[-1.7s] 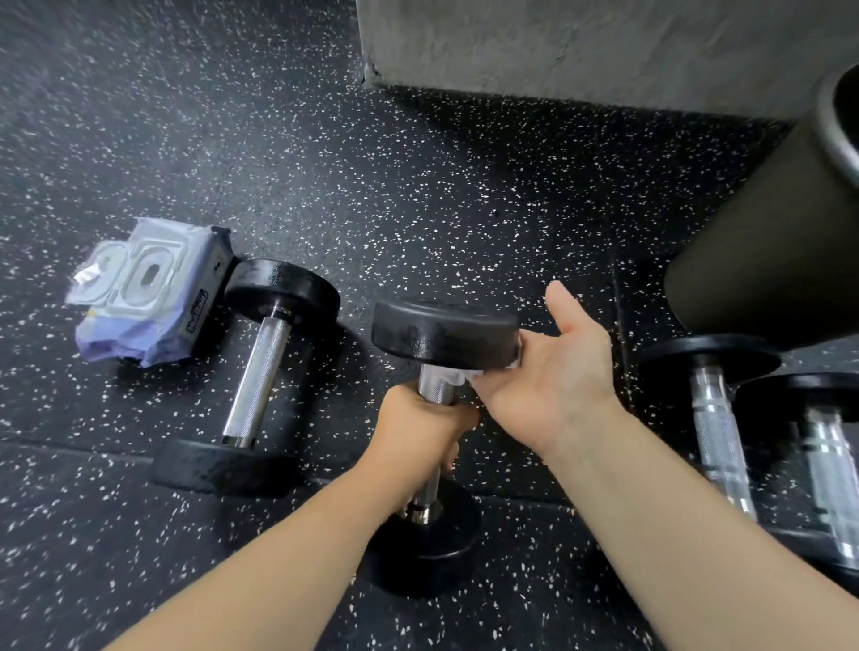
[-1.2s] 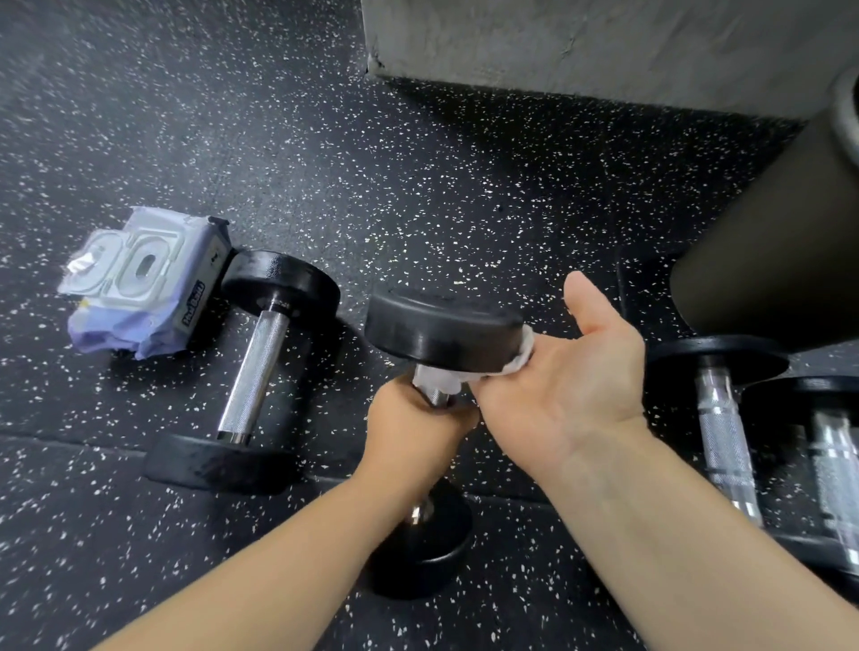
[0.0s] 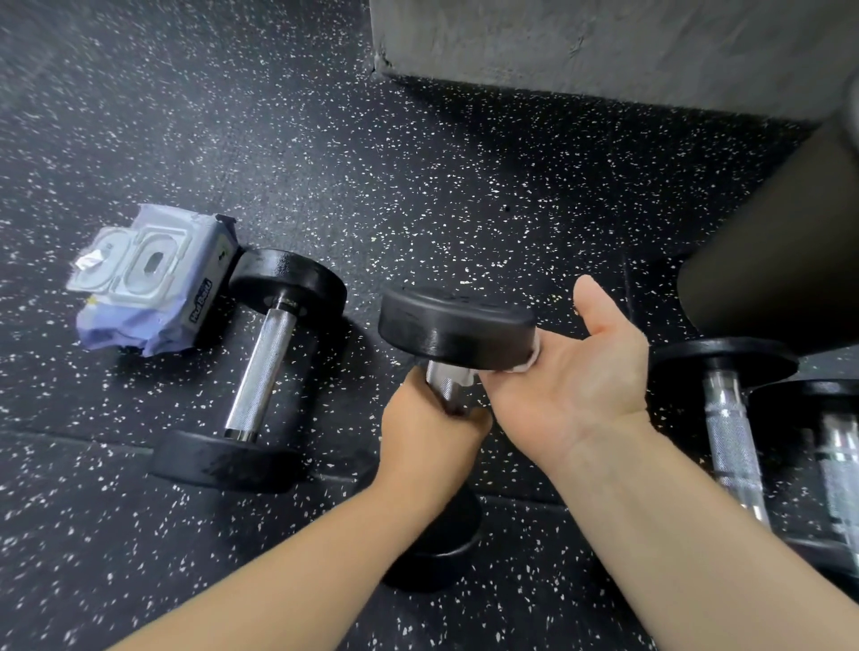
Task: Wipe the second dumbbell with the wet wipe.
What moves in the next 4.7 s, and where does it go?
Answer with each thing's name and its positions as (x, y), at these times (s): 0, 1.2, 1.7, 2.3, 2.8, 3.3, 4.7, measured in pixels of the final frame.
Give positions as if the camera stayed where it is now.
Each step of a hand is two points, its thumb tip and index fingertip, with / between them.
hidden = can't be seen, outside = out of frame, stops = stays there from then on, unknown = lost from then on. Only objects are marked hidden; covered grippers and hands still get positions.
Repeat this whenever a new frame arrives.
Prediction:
white wet wipe: (517, 365) (495, 387) (520, 377) (571, 337) (496, 337) (533, 326) (539, 331)
left hand: (474, 404)/(459, 402) (483, 425)/(457, 392) (488, 407)/(466, 414) (475, 400)/(451, 403) stops
right hand: (566, 270)/(469, 297) (571, 287)/(472, 318) (592, 291)/(482, 323) (588, 334)/(560, 281) (518, 313)/(496, 320) (542, 323)/(520, 329) (540, 331)/(517, 345)

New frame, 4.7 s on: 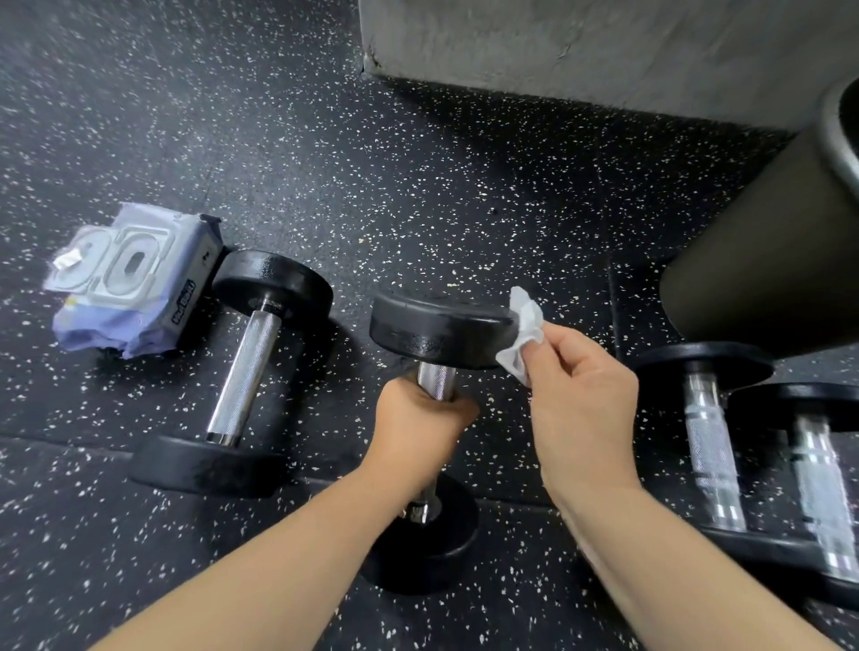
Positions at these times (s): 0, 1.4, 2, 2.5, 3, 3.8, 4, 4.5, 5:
black dumbbell with thick heads: (431, 432) (488, 483) (484, 463) (481, 458) (479, 452) (441, 445) (435, 439) (441, 437) (428, 441)
white wet wipe: (522, 336) (522, 388) (524, 373) (522, 364) (503, 346) (559, 340) (547, 342) (537, 321) (506, 314)
left hand: (459, 407)/(449, 411) (540, 519)/(504, 493) (540, 482)/(507, 474) (540, 484)/(515, 465) (532, 470)/(496, 451) (488, 425)/(449, 430) (478, 411)/(445, 422) (480, 415)/(442, 418) (468, 418)/(433, 436)
right hand: (523, 335)/(501, 349) (543, 368)/(527, 365) (572, 387)/(544, 392) (570, 410)/(539, 388) (518, 345)/(509, 359) (562, 374)/(544, 344) (549, 382)/(549, 346) (534, 338)/(522, 324) (535, 345)/(505, 345)

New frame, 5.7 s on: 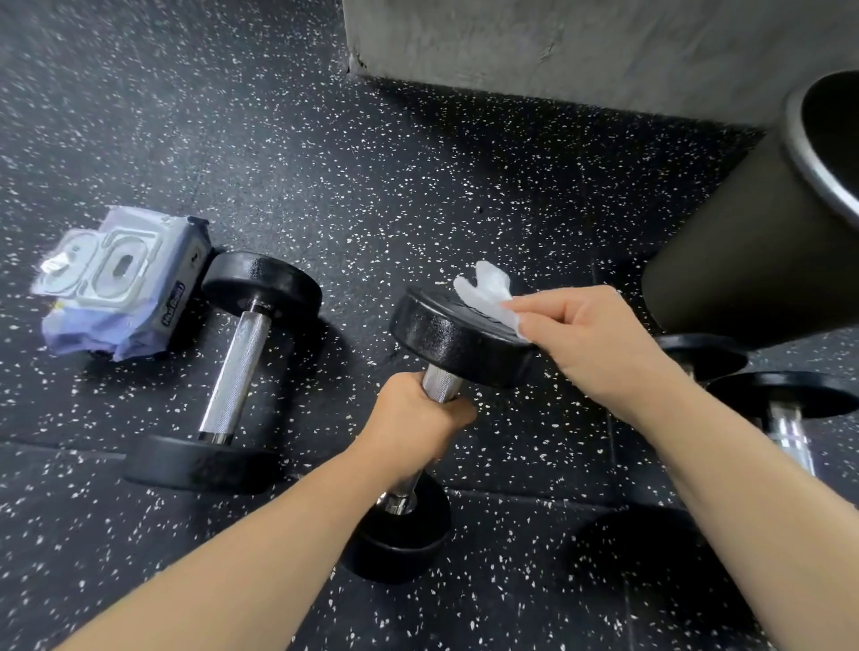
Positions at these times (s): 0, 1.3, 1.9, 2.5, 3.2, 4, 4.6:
white wet wipe: (490, 295) (505, 313) (421, 293) (530, 323) (407, 307) (440, 308) (452, 299)
left hand: (470, 411)/(444, 411) (478, 427)/(443, 428) (472, 427)/(442, 425) (453, 406)/(424, 407) (456, 420)/(428, 425) (454, 415)/(429, 418) (461, 428)/(430, 427)
right hand: (513, 320)/(486, 308) (505, 311)/(505, 323) (456, 295)/(419, 293) (553, 318)/(524, 300) (435, 298)/(383, 297) (474, 321)/(434, 337) (473, 302)/(429, 300)

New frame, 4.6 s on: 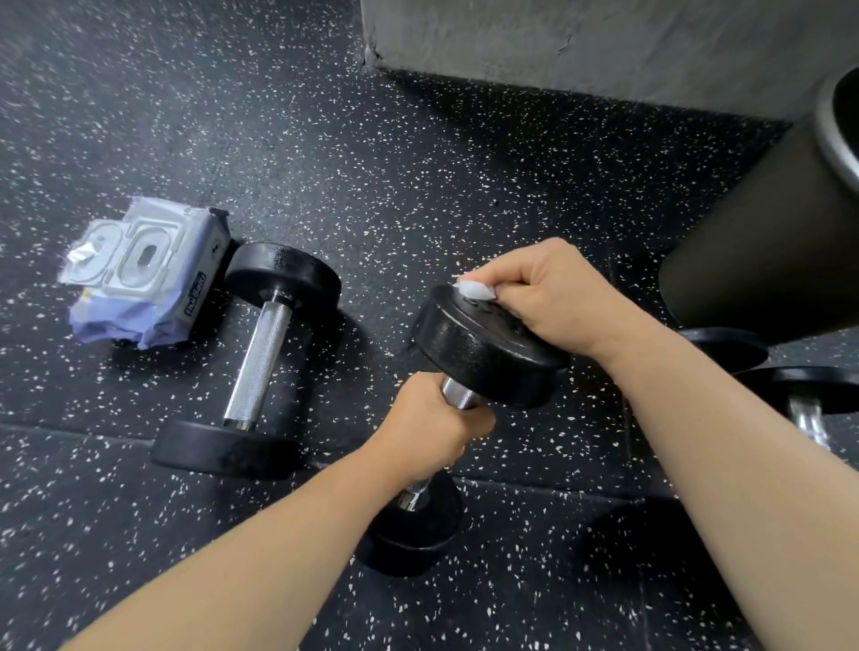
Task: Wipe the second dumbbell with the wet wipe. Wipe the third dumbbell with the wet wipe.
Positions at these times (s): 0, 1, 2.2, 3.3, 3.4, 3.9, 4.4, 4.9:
black dumbbell with thick heads: (442, 430) (433, 423) (398, 382) (357, 374) stops
black dumbbell with thin plates: (718, 349) (718, 349) (718, 349) (718, 349) (718, 349) (718, 349) (794, 446) (740, 442)
white wet wipe: (475, 290) (542, 354) (411, 369) (493, 358) (573, 366) (675, 377) (686, 439) (655, 379)
left hand: (481, 419)/(452, 417) (474, 406)/(440, 414) (418, 381)/(414, 389) (400, 343)/(396, 315) (445, 364)/(444, 338) (697, 523)/(693, 473) (694, 527)/(695, 494) (638, 524)/(651, 498)
right hand: (496, 294)/(452, 291) (541, 355)/(532, 379) (408, 354)/(397, 364) (512, 357)/(482, 356) (585, 352)/(561, 362) (725, 377)/(692, 365) (712, 435)/(711, 437) (693, 386)/(682, 390)

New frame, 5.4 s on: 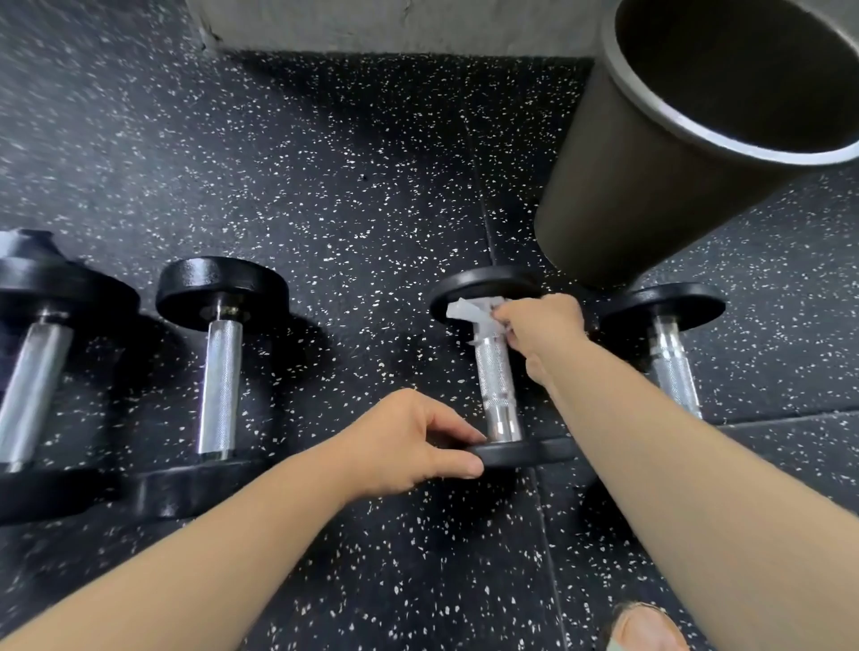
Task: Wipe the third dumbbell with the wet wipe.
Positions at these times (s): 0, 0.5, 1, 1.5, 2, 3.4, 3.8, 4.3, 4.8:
black dumbbell with thin plates: (495, 373) (477, 373) (440, 370) (419, 371) (389, 378) (360, 381) (425, 375) (371, 374) (346, 376)
white wet wipe: (479, 315) (461, 355) (435, 412) (414, 416) (381, 343) (354, 331) (414, 324) (365, 394) (352, 419)
left hand: (480, 468)/(492, 444) (443, 474)/(456, 446) (428, 474)/(440, 447) (378, 482)/(402, 452) (374, 490)/(384, 440) (322, 480)/(353, 462) (393, 483)/(423, 455) (293, 474)/(370, 449) (273, 469)/(337, 444)
right hand: (488, 312)/(503, 308) (473, 356)/(485, 351) (443, 416)/(454, 408) (432, 420)/(439, 410) (391, 352)/(403, 350) (353, 331)/(353, 340) (415, 320)/(420, 313) (367, 405)/(367, 405) (346, 438)/(344, 443)

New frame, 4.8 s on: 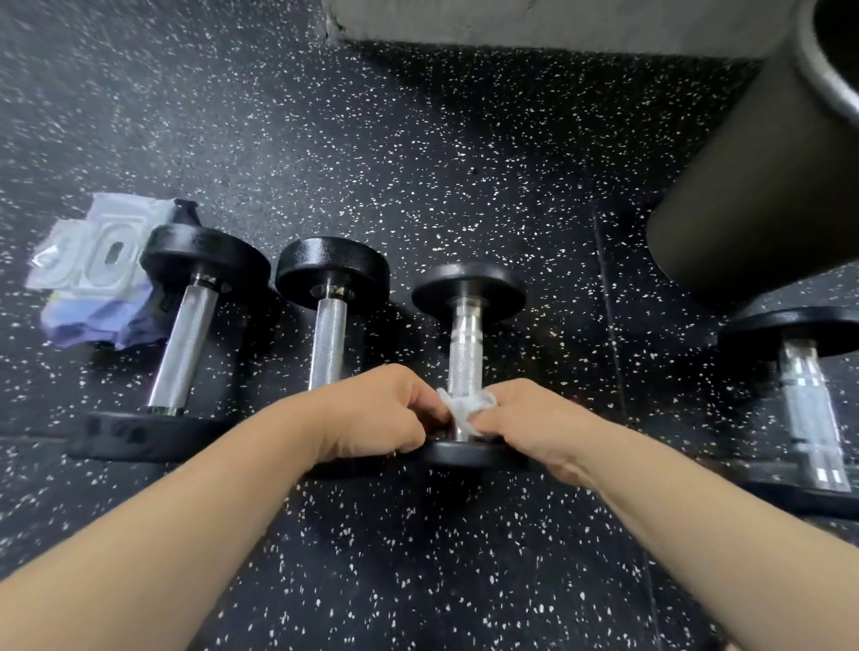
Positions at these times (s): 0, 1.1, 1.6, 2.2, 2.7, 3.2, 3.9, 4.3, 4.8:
black dumbbell with thin plates: (466, 365) (486, 388) (509, 403) (497, 402) (516, 382) (518, 383) (501, 401) stops
white wet wipe: (467, 408) (535, 331) (553, 291) (552, 325) (581, 308) (604, 323) (577, 336) (582, 343) (567, 350)
left hand: (405, 446)/(458, 430) (519, 353)/(511, 362) (552, 357)/(543, 348) (537, 356)/(529, 353) (569, 369)/(537, 357) (553, 382)/(544, 375) (533, 384)/(527, 375) (521, 378)/(517, 380) (545, 410)/(520, 361)
right hand: (462, 425)/(456, 430) (546, 299)/(522, 301) (577, 292)/(536, 292) (563, 304)/(530, 301) (589, 266)/(586, 253) (622, 263)/(618, 261) (610, 267)/(568, 271) (628, 263)/(573, 263) (608, 281)/(539, 292)

